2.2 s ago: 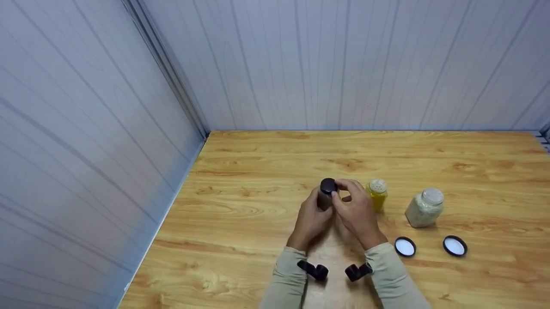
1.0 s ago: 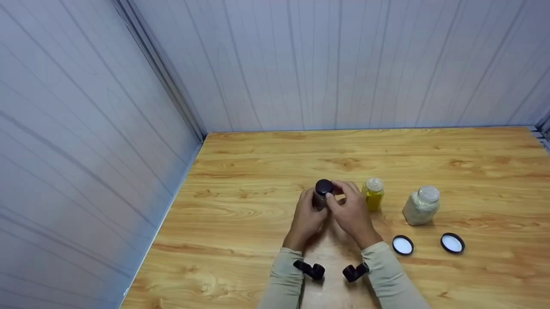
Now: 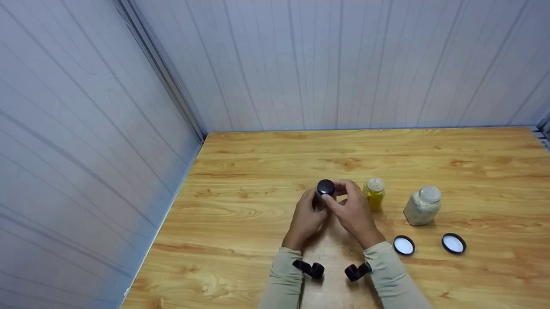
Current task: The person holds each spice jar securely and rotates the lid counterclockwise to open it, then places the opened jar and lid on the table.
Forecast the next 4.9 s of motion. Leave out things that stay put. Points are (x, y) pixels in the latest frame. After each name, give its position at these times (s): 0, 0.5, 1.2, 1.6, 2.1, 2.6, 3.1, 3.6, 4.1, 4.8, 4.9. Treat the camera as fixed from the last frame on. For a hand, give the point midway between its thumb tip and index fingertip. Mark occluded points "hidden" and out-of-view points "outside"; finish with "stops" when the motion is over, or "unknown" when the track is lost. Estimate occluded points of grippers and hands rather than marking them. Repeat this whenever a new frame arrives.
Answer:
black jar lid with white liner: (326, 186) (325, 186) (326, 186) (325, 187) (326, 186) (326, 187) (326, 185) (326, 185) (331, 185) (338, 191) (340, 192)

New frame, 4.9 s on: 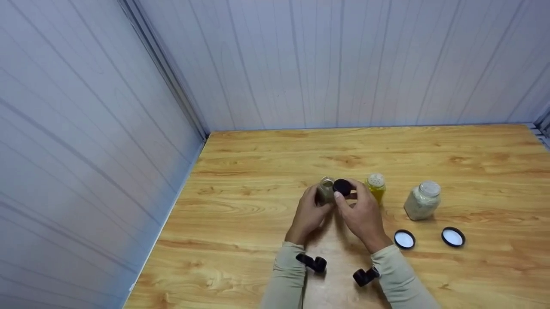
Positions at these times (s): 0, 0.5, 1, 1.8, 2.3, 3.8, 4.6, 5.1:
black jar lid with white liner: (342, 187) (345, 193) (348, 199) (353, 205) (352, 214) (362, 223) (361, 221) (360, 227)
right hand: (337, 185) (341, 192) (343, 198) (348, 204) (347, 212) (352, 219) (353, 218) (352, 225)

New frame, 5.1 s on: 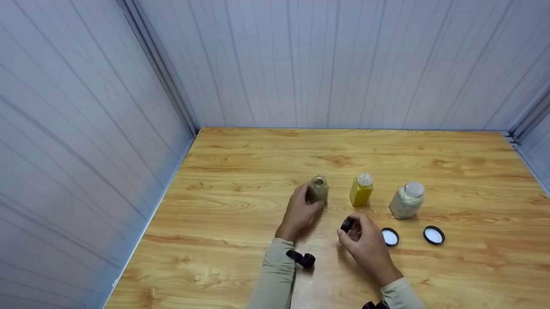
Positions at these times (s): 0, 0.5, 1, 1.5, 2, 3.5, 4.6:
black jar lid with white liner: (348, 225) (352, 228) (348, 231) (344, 235) (342, 236) (339, 238) (338, 240)
right hand: (341, 223) (344, 227) (341, 228) (337, 233) (335, 234) (334, 236) (334, 238)

